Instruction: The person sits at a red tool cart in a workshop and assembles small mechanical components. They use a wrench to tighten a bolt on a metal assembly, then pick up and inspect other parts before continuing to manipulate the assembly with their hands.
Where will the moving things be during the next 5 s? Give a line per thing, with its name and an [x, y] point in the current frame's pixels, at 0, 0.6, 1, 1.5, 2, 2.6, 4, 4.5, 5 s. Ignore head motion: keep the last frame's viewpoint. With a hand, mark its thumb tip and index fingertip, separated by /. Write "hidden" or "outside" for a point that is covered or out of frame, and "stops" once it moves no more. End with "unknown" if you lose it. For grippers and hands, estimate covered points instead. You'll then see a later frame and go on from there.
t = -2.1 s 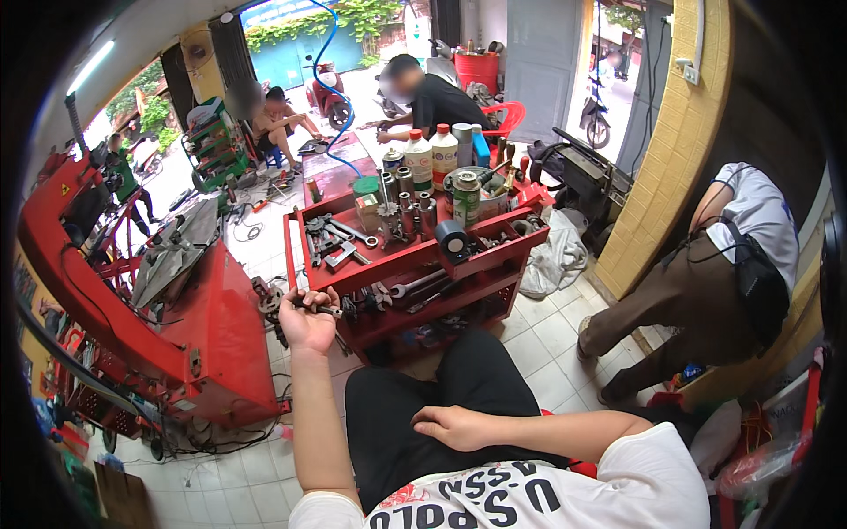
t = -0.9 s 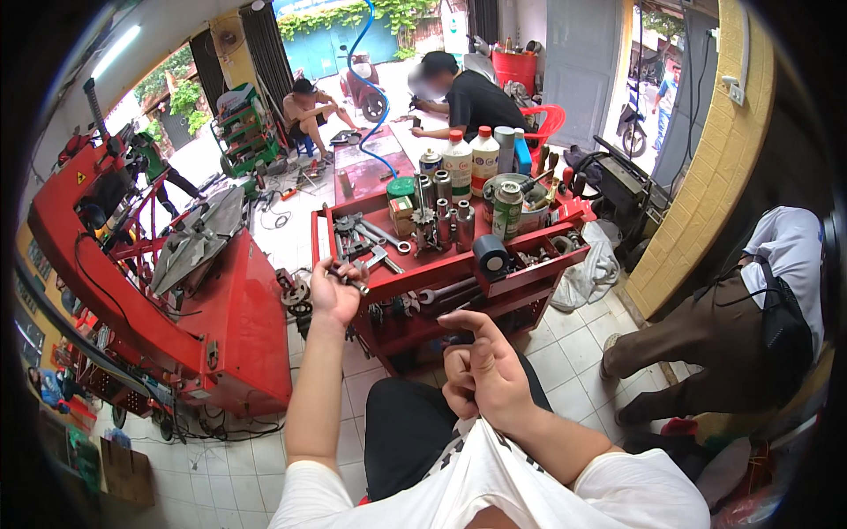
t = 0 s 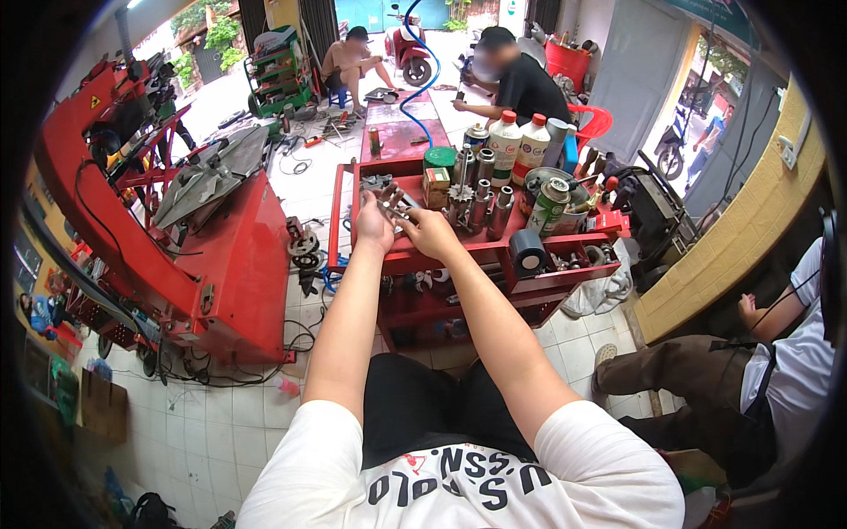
dark threaded steel bolt: [400, 216] [402, 211] [398, 213] [403, 210] [400, 210] [400, 210] [413, 203] [406, 198] [407, 197]
small dark metal fitting: [383, 205] [386, 202] [383, 206] [388, 201] [386, 201] [385, 201] [399, 193] [382, 192] [382, 191]
left hand: [364, 190]/[381, 188] [369, 188]/[385, 189] [366, 189]/[379, 192] [369, 187]/[383, 191] [369, 185]/[382, 190] [369, 184]/[382, 189] [387, 184]/[398, 180] [389, 189]/[392, 187] [387, 188]/[387, 184]

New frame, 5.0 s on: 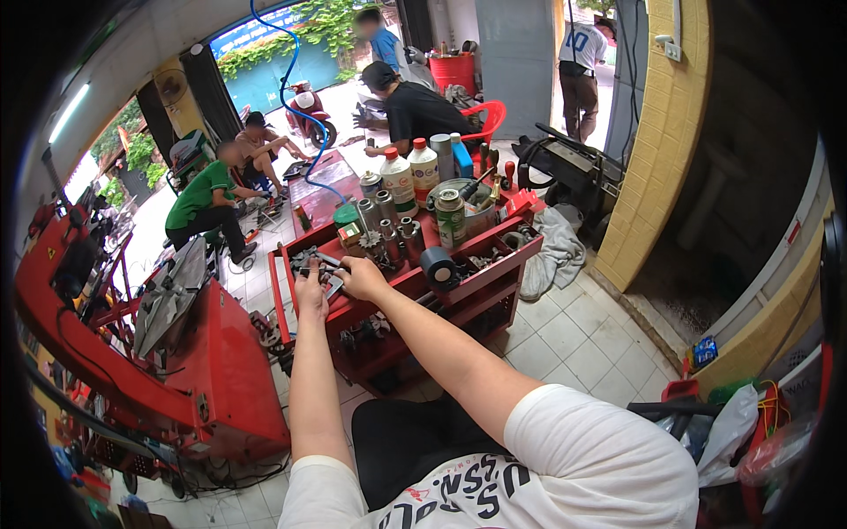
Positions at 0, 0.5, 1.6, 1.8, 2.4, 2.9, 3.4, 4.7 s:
right hand: [337, 273]/[342, 269] [340, 275]/[346, 266] [346, 255]/[350, 268] [345, 253]/[348, 267] [343, 259]/[345, 268] [348, 252]/[352, 271] [345, 261]/[346, 267] [337, 269]/[347, 269]

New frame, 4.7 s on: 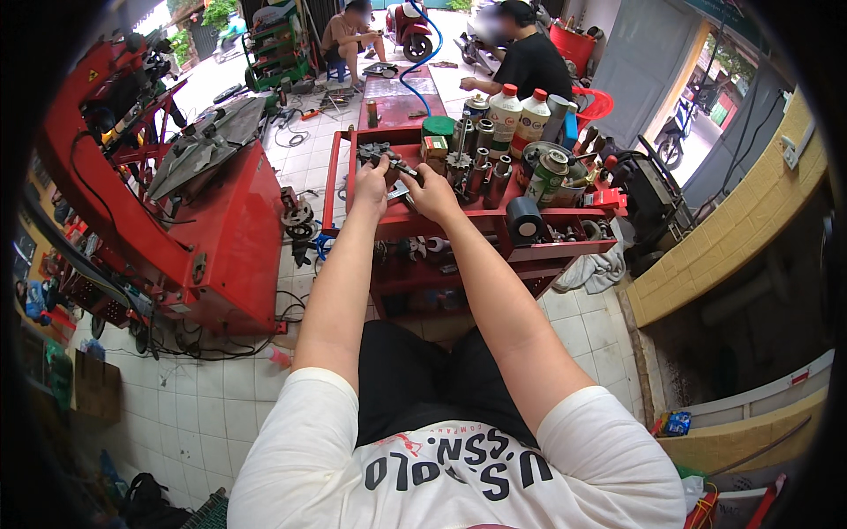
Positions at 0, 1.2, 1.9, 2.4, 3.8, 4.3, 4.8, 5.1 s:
dark threaded steel bolt: [409, 171] [424, 162] [439, 166] [435, 163] [422, 175] [414, 275] [414, 339] [421, 343]
steel puller block with arms: [398, 192] [398, 192] [398, 192] [401, 172] [347, 178] [299, 236] [311, 284] [319, 294]
left hand: [384, 154]/[390, 154] [402, 158]/[402, 159] [394, 201]/[388, 191] [390, 179]/[389, 168] [325, 157]/[333, 154] [283, 205]/[308, 185] [274, 241]/[282, 210] [283, 242]/[313, 230]
right hand: [408, 174]/[416, 178] [427, 161]/[423, 165] [436, 164]/[435, 162] [448, 163]/[448, 158] [416, 177]/[424, 177] [407, 305]/[394, 286] [415, 319]/[390, 340] [419, 314]/[398, 326]

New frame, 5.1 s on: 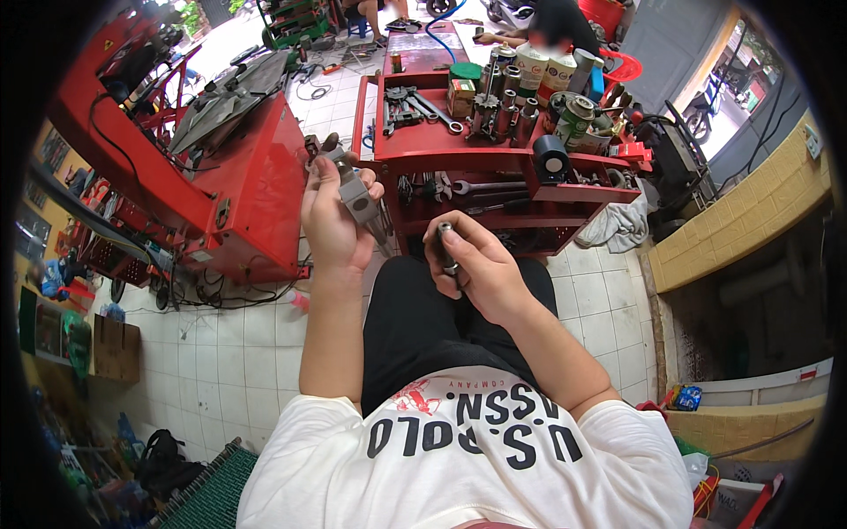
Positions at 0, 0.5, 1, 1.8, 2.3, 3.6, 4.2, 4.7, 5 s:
dark threaded steel bolt: [449, 254] [441, 253] [442, 267] [419, 244] [429, 248] [416, 253] [397, 248] [408, 209] [412, 155]
steel puller block with arms: [353, 192] [364, 200] [361, 201] [379, 197] [386, 204] [374, 226] [361, 226] [365, 177] [373, 130]
left hand: [316, 158]/[345, 150] [325, 158]/[357, 154] [319, 160]/[349, 155] [341, 161]/[339, 139] [350, 170]/[332, 141] [314, 173]/[328, 176] [305, 179]/[298, 181] [322, 118]/[327, 132] [337, 87]/[341, 99]
right hand: [448, 224]/[426, 237] [443, 219]/[419, 244] [447, 243]/[416, 236] [427, 250]/[419, 240] [441, 236]/[432, 238] [410, 264]/[420, 254] [402, 259]/[406, 243] [409, 189]/[395, 209] [408, 163]/[417, 153]

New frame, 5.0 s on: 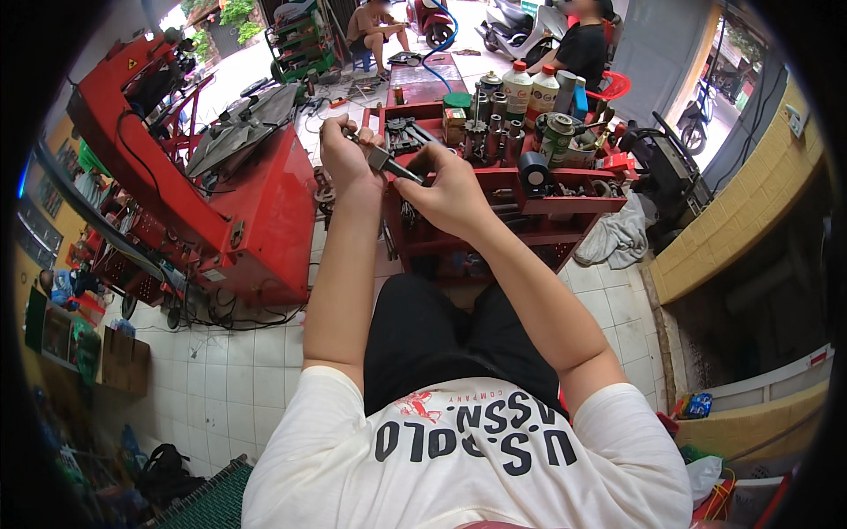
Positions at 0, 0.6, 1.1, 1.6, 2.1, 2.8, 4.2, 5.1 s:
dark threaded steel bolt: [404, 172] [416, 138] [430, 145] [428, 144] [422, 135] [419, 143] [419, 140] [422, 135]
steel puller block with arms: [371, 152] [395, 130] [408, 138] [405, 136] [401, 134] [400, 137] [399, 135] [404, 128]
left hand: [340, 116]/[344, 126] [373, 109]/[381, 112] [380, 117]/[387, 123] [374, 115]/[382, 122] [372, 114]/[379, 121] [373, 114]/[380, 120] [374, 114]/[381, 122] [385, 110]/[396, 114]
right hand: [400, 179]/[409, 171] [407, 136]/[413, 140] [426, 140]/[425, 149] [427, 138]/[428, 141] [422, 139]/[428, 133] [418, 143]/[428, 137] [418, 141]/[428, 139] [422, 141]/[433, 140]

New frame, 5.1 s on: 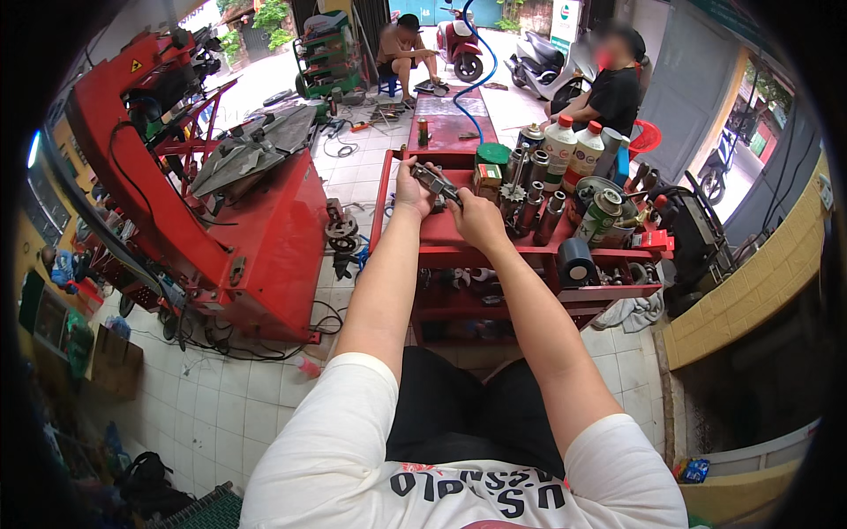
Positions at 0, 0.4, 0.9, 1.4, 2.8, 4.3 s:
left hand: [411, 157]/[423, 162] [439, 161]/[453, 179] [434, 159]/[445, 167] [434, 162]/[444, 167] [456, 166]/[451, 170] [453, 166]/[447, 170]
right hand: [451, 202]/[463, 202] [456, 195]/[466, 192] [462, 192]/[472, 187] [458, 197]/[469, 195] [460, 196]/[470, 196] [452, 203]/[469, 203]

